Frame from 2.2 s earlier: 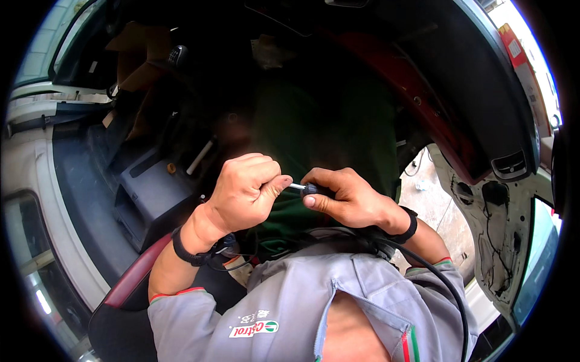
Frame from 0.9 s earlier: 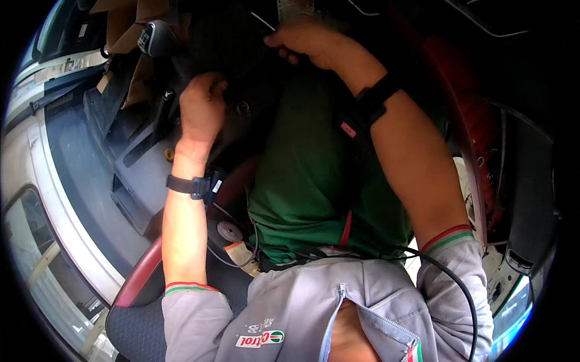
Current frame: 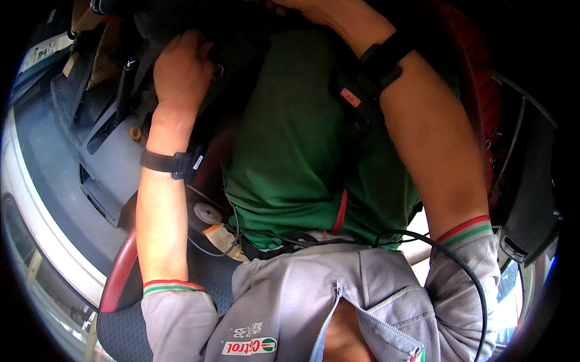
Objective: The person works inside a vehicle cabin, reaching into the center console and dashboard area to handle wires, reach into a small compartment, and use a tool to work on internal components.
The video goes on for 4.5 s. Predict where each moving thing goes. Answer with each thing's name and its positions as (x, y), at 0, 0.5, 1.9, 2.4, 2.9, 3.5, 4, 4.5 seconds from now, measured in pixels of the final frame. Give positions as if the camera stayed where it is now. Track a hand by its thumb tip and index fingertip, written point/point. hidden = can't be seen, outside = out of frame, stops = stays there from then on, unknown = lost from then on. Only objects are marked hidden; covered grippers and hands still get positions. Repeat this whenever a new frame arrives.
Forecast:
left hand: (205, 45)/(201, 42) (219, 39)/(207, 38) (161, 58)/(173, 48) (171, 64)/(176, 59) (192, 60)/(190, 65) (197, 59)/(190, 57) (225, 37)/(222, 27) (228, 32)/(240, 11)

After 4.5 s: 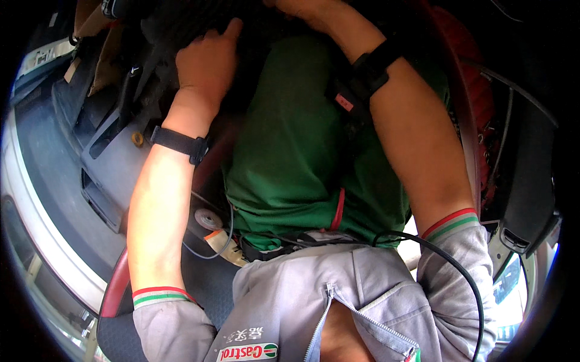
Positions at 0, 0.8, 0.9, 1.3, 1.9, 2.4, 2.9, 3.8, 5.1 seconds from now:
left hand: (224, 44)/(234, 23) (222, 41)/(232, 19) (222, 40)/(232, 17) (223, 47)/(232, 18) (216, 47)/(246, 12) (221, 46)/(246, 12) (222, 46)/(246, 14) (219, 44)/(247, 12) (220, 45)/(247, 17)
right hand: outside outside/(256, 7) (249, 1)/(256, 7) outside (262, 2)/outside (256, 8)/outside (257, 4)/outside (255, 3)/outside (261, 8)/(264, 0)

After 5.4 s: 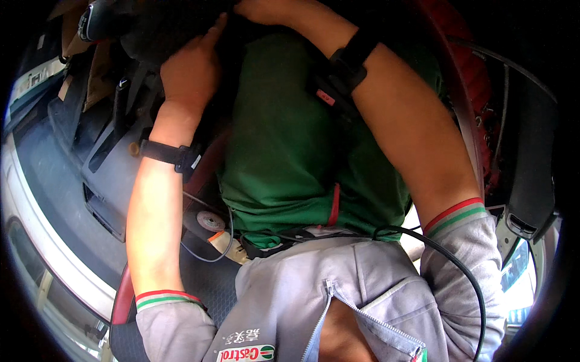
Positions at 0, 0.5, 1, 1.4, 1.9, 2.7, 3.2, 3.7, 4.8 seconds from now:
black-handled screwdriver: hidden hidden hidden hidden (273, 5) (266, 14) (264, 13) (262, 16) outside
left hand: (207, 47)/(227, 17) (219, 33)/(229, 15) (224, 21)/(217, 14) (229, 20)/(218, 15) (229, 17)/(222, 14) (229, 20)/(225, 14) (219, 31)/(222, 12) (223, 32)/(227, 17) (207, 43)/(202, 40)
right hand: outside outside (241, 0)/outside outside (284, 6)/(289, 3) (275, 14)/(281, 12) (278, 7)/(283, 6) (274, 18)/(275, 11) outside

